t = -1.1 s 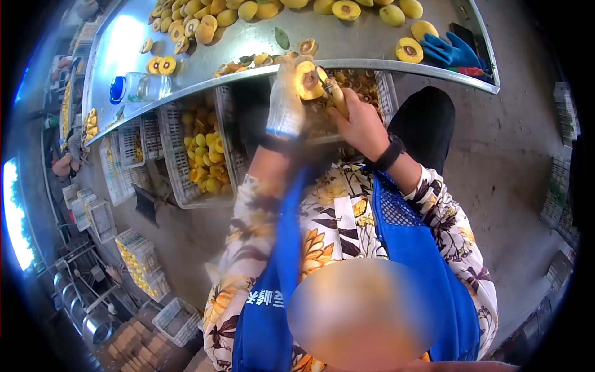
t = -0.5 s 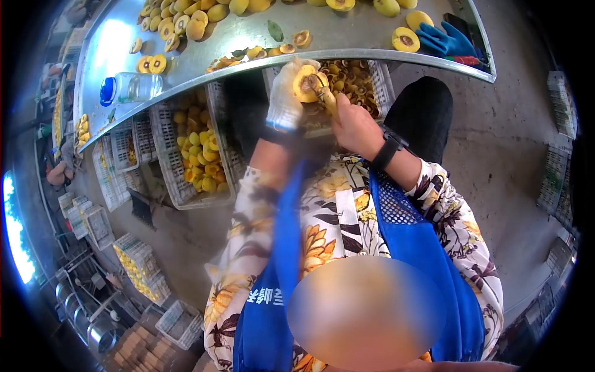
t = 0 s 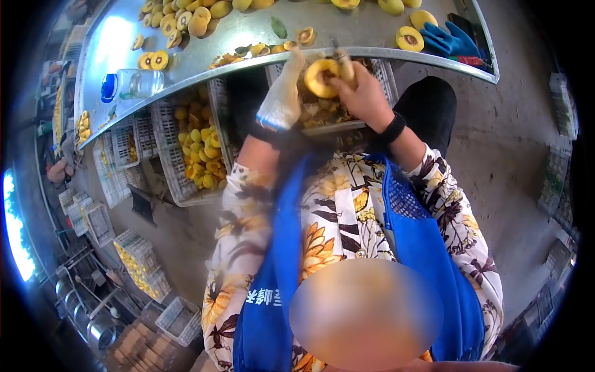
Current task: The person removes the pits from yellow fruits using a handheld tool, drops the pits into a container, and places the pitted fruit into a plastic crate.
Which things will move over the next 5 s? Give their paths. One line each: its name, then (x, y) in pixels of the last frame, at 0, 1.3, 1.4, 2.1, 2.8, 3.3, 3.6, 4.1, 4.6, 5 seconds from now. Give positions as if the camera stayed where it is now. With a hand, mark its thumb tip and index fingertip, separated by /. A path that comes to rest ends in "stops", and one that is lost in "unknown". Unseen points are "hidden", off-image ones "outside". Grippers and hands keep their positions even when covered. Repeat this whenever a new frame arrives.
wooden-handled pitting tool: (345, 67) (321, 102) (320, 107) (312, 109) (332, 103) (346, 112) (382, 74) (323, 86) (322, 107) (315, 114)
yellow peach half: (323, 78) (310, 76) (310, 80) (312, 85) (204, 130) hidden hidden hidden hidden hidden
yellow peach half: (345, 3) (345, 3) (345, 3) (345, 3) (345, 3) (348, 14) (350, 24) (308, 90) (308, 85) (312, 92)
left hand: (297, 50)/(329, 61) (286, 53)/(308, 59) (288, 60)/(304, 64) (293, 60)/(312, 67) (191, 112)/(187, 111) (361, 8)/outside (344, 38)/(350, 27) (288, 68)/(307, 69) (293, 68)/(303, 69) (289, 68)/(309, 75)
right hand: (329, 80)/(339, 71) (316, 118)/(321, 115) (313, 122)/(316, 120) (310, 135)/(308, 130) (331, 117)/(340, 115) (349, 125)/(350, 112) (365, 84)/(363, 79) (317, 99)/(331, 85) (322, 121)/(334, 116) (314, 134)/(316, 141)

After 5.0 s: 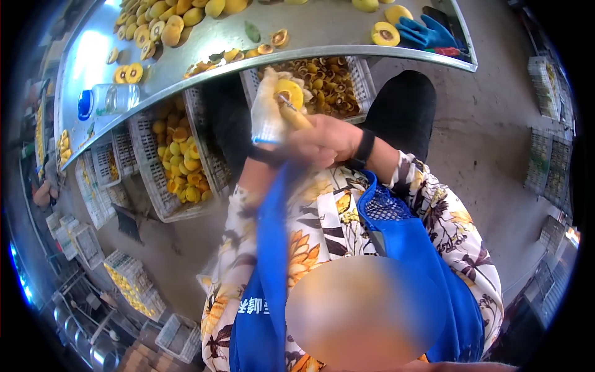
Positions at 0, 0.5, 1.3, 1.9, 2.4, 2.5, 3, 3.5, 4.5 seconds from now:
wooden-handled pitting tool: (294, 116) (310, 102) (375, 86) (303, 89) (297, 105) (298, 108) (298, 111) (302, 97) (347, 108)
yellow peach half: (385, 34) (385, 34) (341, 33) (277, 80) (280, 87) (280, 89) (291, 89) (215, 106) hidden
left hand: (265, 71)/(285, 77) (215, 67)/(200, 62) (351, 28)/(344, 15) (238, 66)/(266, 57) (250, 58)/(284, 68) (259, 54)/(289, 71) (275, 64)/(290, 72) (198, 95)/(213, 95) (316, 25)/(304, 6)
right hand: (294, 137)/(297, 144) (312, 118)/(318, 112) (360, 96)/(364, 86) (294, 103)/(310, 96) (299, 121)/(311, 112) (297, 123)/(308, 115) (293, 133)/(297, 133) (304, 125)/(306, 129) (336, 118)/(342, 118)

